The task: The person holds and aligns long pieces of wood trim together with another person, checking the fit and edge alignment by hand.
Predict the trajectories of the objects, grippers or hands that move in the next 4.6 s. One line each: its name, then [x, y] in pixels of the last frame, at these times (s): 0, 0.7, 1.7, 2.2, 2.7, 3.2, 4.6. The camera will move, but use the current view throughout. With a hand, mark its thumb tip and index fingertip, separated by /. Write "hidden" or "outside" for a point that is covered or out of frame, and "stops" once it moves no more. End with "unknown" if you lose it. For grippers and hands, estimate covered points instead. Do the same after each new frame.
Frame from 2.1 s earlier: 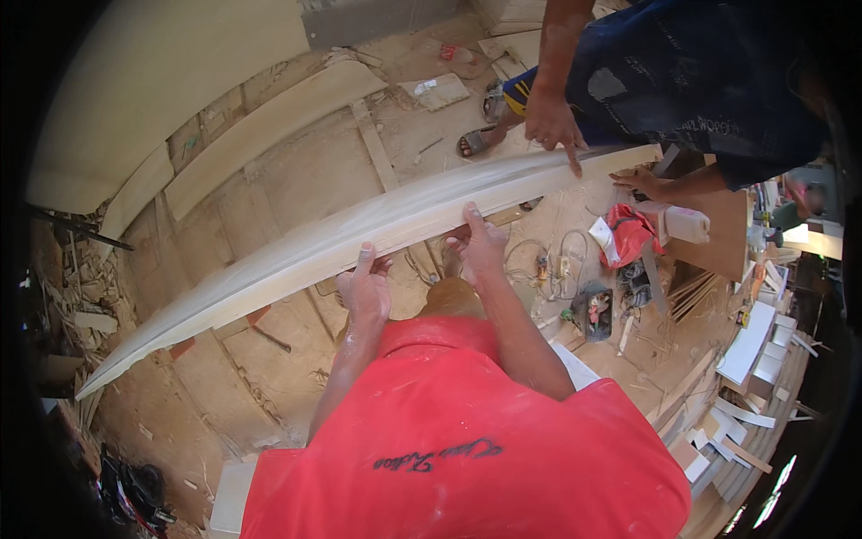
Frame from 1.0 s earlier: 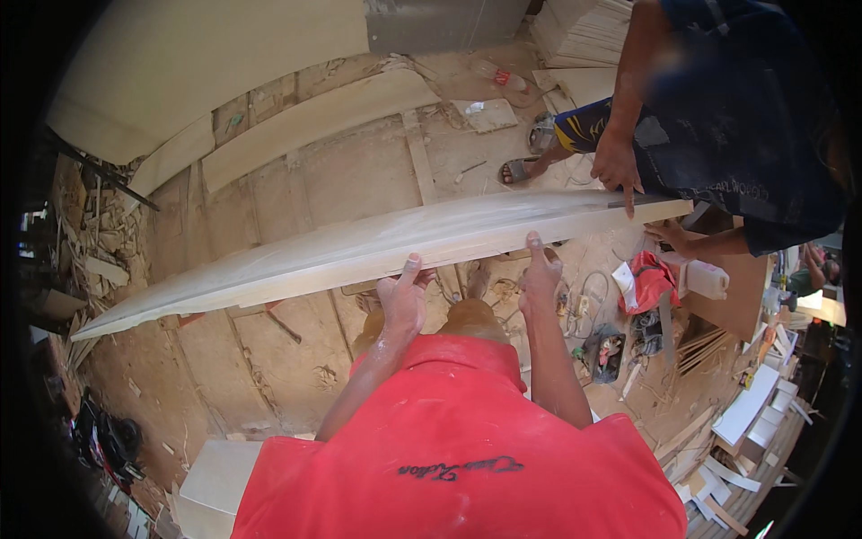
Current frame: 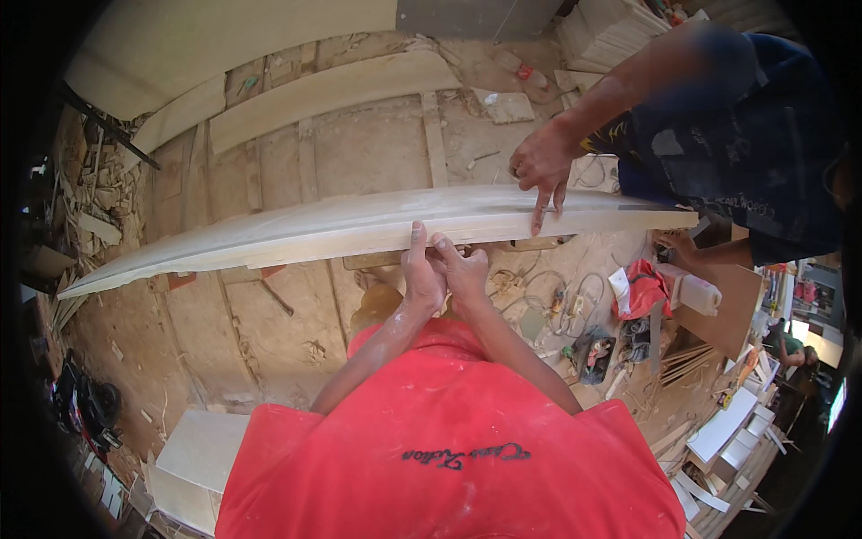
long curved plywood panel: [391, 222] [317, 235] [256, 244] [311, 236] [322, 230] [245, 241] [285, 279]
left hand: [415, 225]/[436, 222] [436, 229]/[448, 250] [290, 245]/[327, 238] [285, 242]/[318, 235] [301, 318]/[292, 301] [290, 303]/[295, 294] [335, 243]/[333, 242]
right hand: [440, 238]/[456, 234] [437, 236]/[435, 237] [463, 229]/[464, 226] [343, 240]/[346, 238] [335, 228]/[341, 228] [375, 238]/[380, 230] [391, 255]/[385, 239]

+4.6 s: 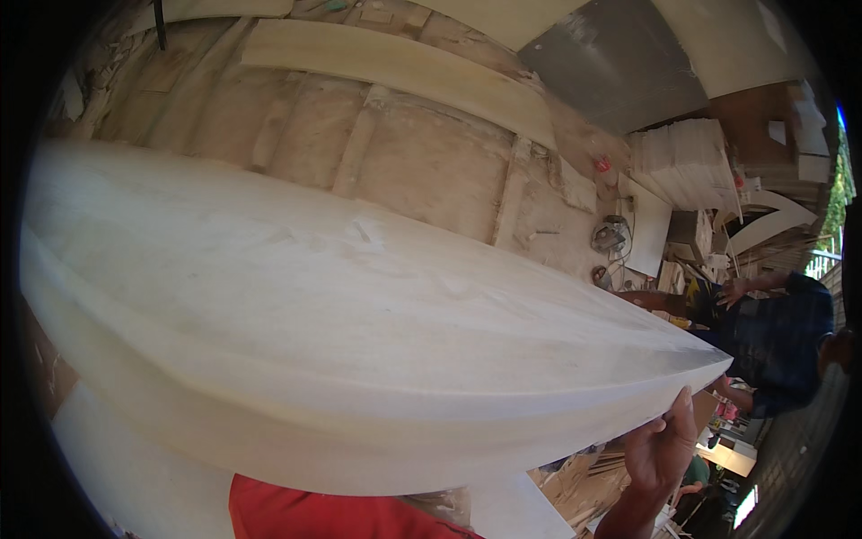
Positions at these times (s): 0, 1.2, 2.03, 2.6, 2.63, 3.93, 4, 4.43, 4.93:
long curved plywood panel: [350, 337] [334, 359] [351, 261] [309, 168] [306, 169] [297, 212] [301, 214] [312, 224] [314, 226]
short thin wood strip: hidden hidden hidden [365, 277] [355, 284] [185, 259] [188, 258] [183, 269] [176, 271]
left hand: [371, 271]/[361, 265] [383, 275]/[363, 266] [394, 264]/[364, 257] [386, 289]/[346, 271] [378, 297]/[337, 278] [123, 256]/[99, 224] [126, 255]/[99, 222] [124, 270]/[92, 219] [108, 270]/[80, 220]
right hand: [687, 392]/[676, 368] [696, 384]/[683, 363] [705, 376]/[685, 355] [679, 358]/[661, 347] [675, 356]/[659, 346] [635, 334]/[628, 331] stops

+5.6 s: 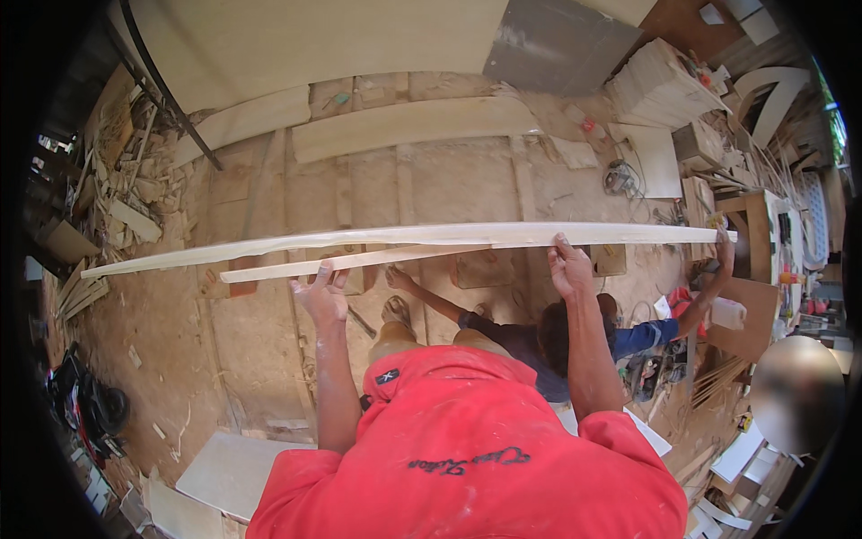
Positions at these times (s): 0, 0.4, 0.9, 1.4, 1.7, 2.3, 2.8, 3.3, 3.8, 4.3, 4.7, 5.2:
long curved plywood panel: [411, 233] [413, 233] [409, 233] [363, 238] [364, 235] [354, 239] [343, 238] [348, 237] [338, 237] [319, 235] stops
short thin wood strip: [356, 260] [358, 257] [357, 256] [349, 254] [350, 254] [349, 251] [344, 251] [348, 250] [341, 248] [328, 244] stops
left hand: [329, 264]/[291, 262] [330, 261]/[294, 258] [333, 259]/[300, 249] [334, 256]/[299, 259] [335, 256]/[302, 257] [335, 252]/[304, 252] [337, 252]/[307, 251] [338, 252]/[303, 255] [333, 251]/[310, 251] [327, 246]/[314, 246] [316, 249]/[314, 243] [318, 249]/[308, 245]
right hand: [559, 237]/[562, 235] [524, 243]/[532, 243] [497, 249]/[517, 245] [499, 250]/[518, 241] [500, 249]/[517, 235] [501, 249]/[520, 236] [505, 248]/[523, 233] [506, 248]/[521, 232] [510, 244]/[518, 232] stops

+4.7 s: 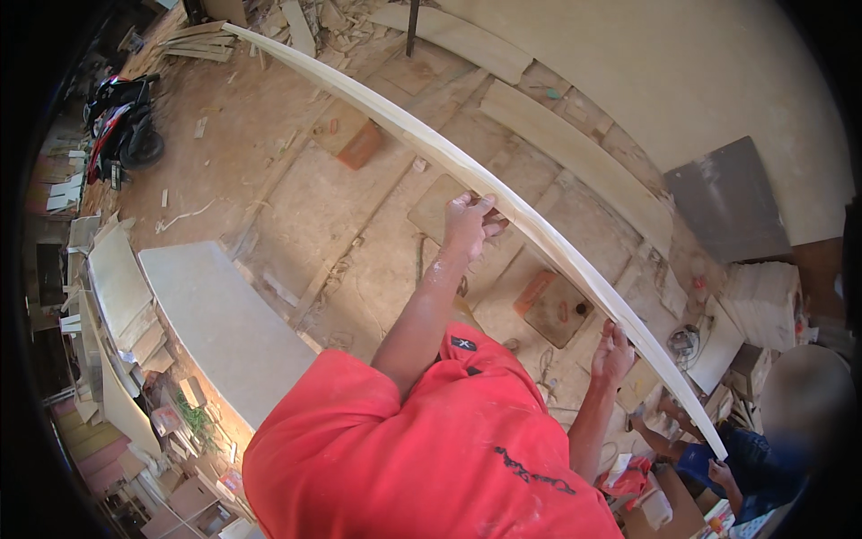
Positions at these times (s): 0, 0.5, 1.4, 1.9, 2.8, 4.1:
long curved plywood panel: [498, 189] [503, 192] [508, 197] [511, 202] [540, 227] [500, 189]
short thin wood strip: [498, 202] [501, 204] [506, 209] [508, 212] [519, 225] [505, 205]
left hand: [492, 198]/[490, 191] [495, 200]/[484, 187] [514, 215]/[474, 189] [514, 215]/[469, 191] [508, 214]/[462, 191] [519, 216]/[476, 193]

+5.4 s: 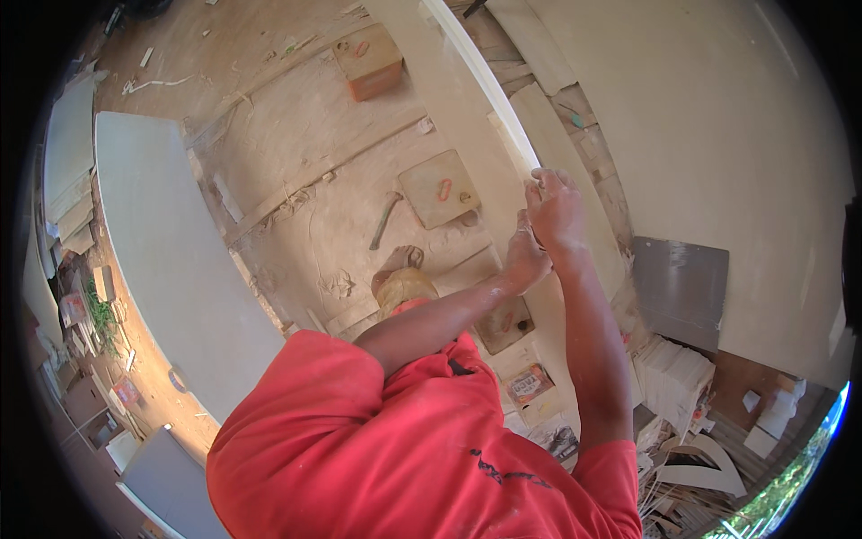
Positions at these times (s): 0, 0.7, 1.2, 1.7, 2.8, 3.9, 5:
long curved plywood panel: [501, 168] [505, 188] [495, 176] [492, 171] [487, 148] [497, 147] [524, 189]
short thin wood strip: [536, 222] [545, 217] [541, 222] [534, 217] [514, 166] [525, 191] [531, 225]
left hand: [564, 243]/[532, 204] [559, 255]/[533, 217] [572, 250]/[541, 211] [570, 245]/[536, 214] [529, 196]/[525, 172] [519, 191]/[519, 176] [526, 173]/[512, 172]
right hand: [531, 185]/[539, 174] [538, 173]/[547, 172] [505, 149]/[531, 114] [507, 149]/[526, 118] [504, 152]/[526, 124] [528, 154]/[527, 155] [515, 270]/[506, 269]

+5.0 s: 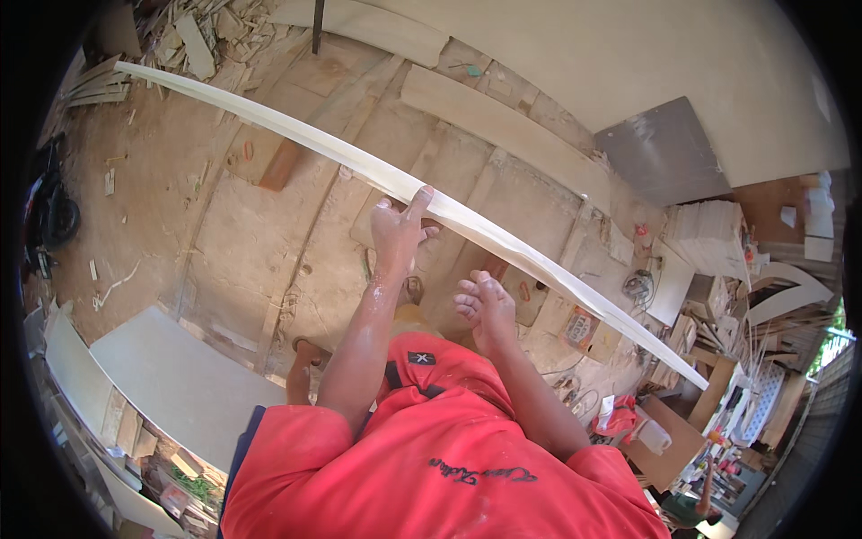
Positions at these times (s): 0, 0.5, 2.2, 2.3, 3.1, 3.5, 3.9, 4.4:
long curved plywood panel: [438, 205] [447, 211] [456, 218] [455, 217] [411, 194] [408, 193] [457, 218] [474, 230]
short thin wood strip: [465, 232] [475, 240] [502, 259] [501, 258] [462, 231] [460, 230] [510, 259] [526, 274]
left hand: [428, 192]/[419, 195] [426, 197]/[413, 193] [430, 207]/[405, 190] [428, 207]/[405, 190] [382, 177]/[389, 187] [372, 169]/[380, 182] [360, 162]/[369, 175] [365, 164]/[368, 174]
right hand: [479, 278]/[472, 280] [505, 258]/[498, 260] [502, 249]/[491, 254] [507, 251]/[494, 255] [456, 212]/[447, 217] [458, 215]/[446, 217] [479, 231]/[469, 235] [512, 257]/[508, 257]

